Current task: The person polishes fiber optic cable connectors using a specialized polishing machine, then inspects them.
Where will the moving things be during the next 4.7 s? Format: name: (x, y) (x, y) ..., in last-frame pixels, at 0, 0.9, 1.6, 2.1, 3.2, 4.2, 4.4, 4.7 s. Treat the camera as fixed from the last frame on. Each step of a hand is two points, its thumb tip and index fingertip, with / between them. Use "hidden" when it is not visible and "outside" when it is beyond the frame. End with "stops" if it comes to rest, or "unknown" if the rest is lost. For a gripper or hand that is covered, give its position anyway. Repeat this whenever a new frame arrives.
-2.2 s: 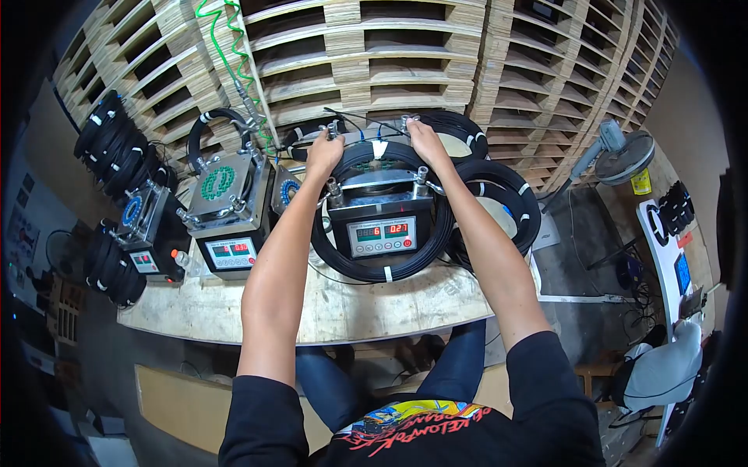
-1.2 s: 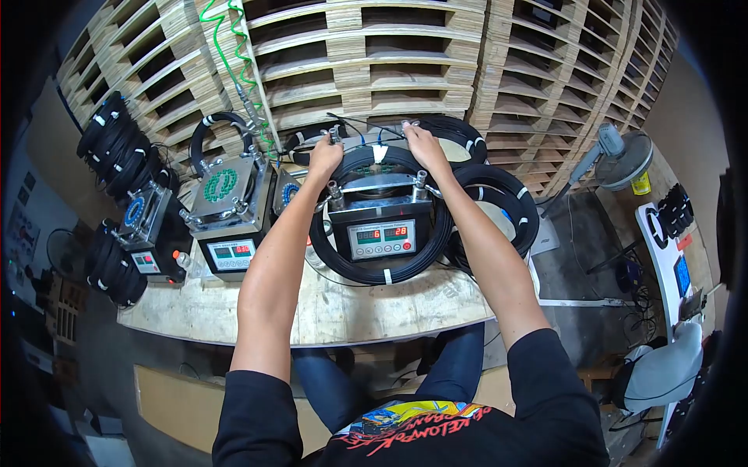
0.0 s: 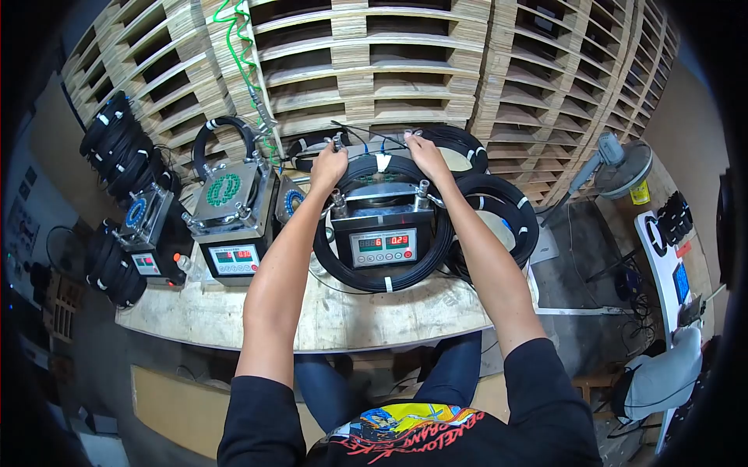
left hand: (343, 150)/(330, 141) (346, 150)/(331, 141) (344, 150)/(330, 141) (344, 149)/(331, 141) (342, 148)/(331, 142) (340, 148)/(330, 143) (339, 150)/(322, 140) (330, 133)/(312, 132)
right hand: (408, 133)/(410, 139) (408, 135)/(411, 135) (410, 135)/(410, 138) (412, 141)/(414, 142) (412, 129)/(414, 128) (404, 132)/(406, 123) (403, 153)/(409, 139) (404, 152)/(409, 138)

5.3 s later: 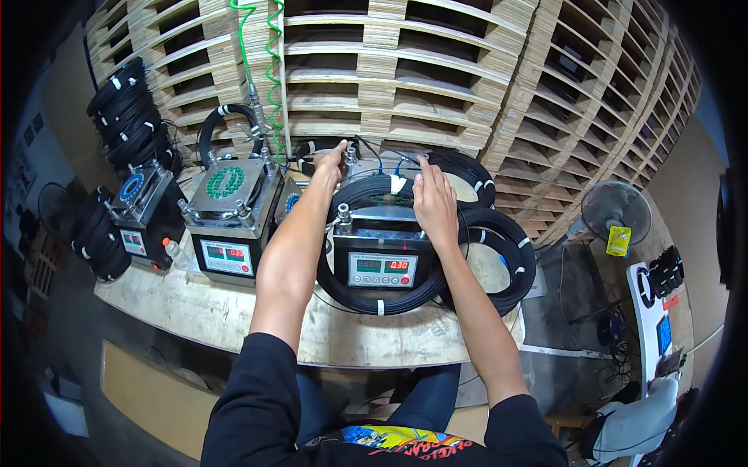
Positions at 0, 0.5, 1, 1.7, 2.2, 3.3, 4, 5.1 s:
left hand: (343, 141)/(342, 149) (351, 136)/(355, 148) (337, 124)/(343, 124) (331, 227)/(329, 220) (350, 226)/(345, 222) (357, 234)/(338, 203) stops
right hand: (422, 177)/(425, 160) (419, 179)/(423, 161) (419, 180)/(423, 162) (421, 180)/(424, 164) (420, 181)/(423, 165) (449, 242)/(462, 230) (429, 226)/(434, 231) (399, 167)/(400, 167)

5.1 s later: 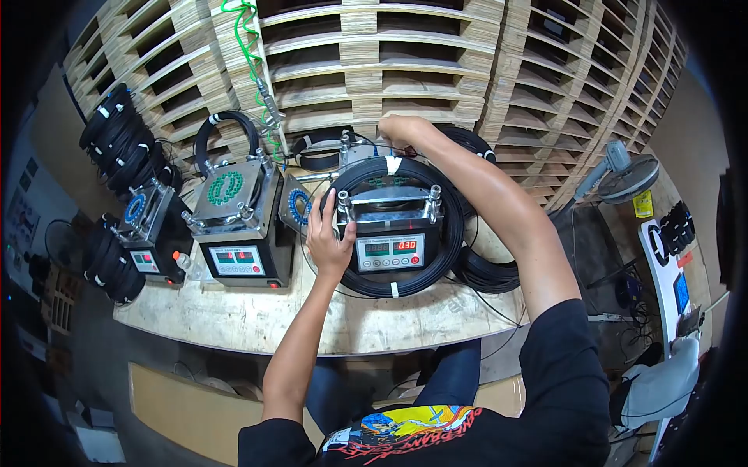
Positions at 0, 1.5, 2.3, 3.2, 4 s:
left hand: (357, 218)/(332, 190) (379, 156)/(373, 150) (308, 161)/(316, 157) (286, 264)/(302, 240) (338, 261)/(331, 256)
right hand: (393, 148)/(395, 147) (396, 148)/(397, 141) (463, 100)/(464, 99) (450, 182)/(436, 168) (448, 203)/(448, 184)

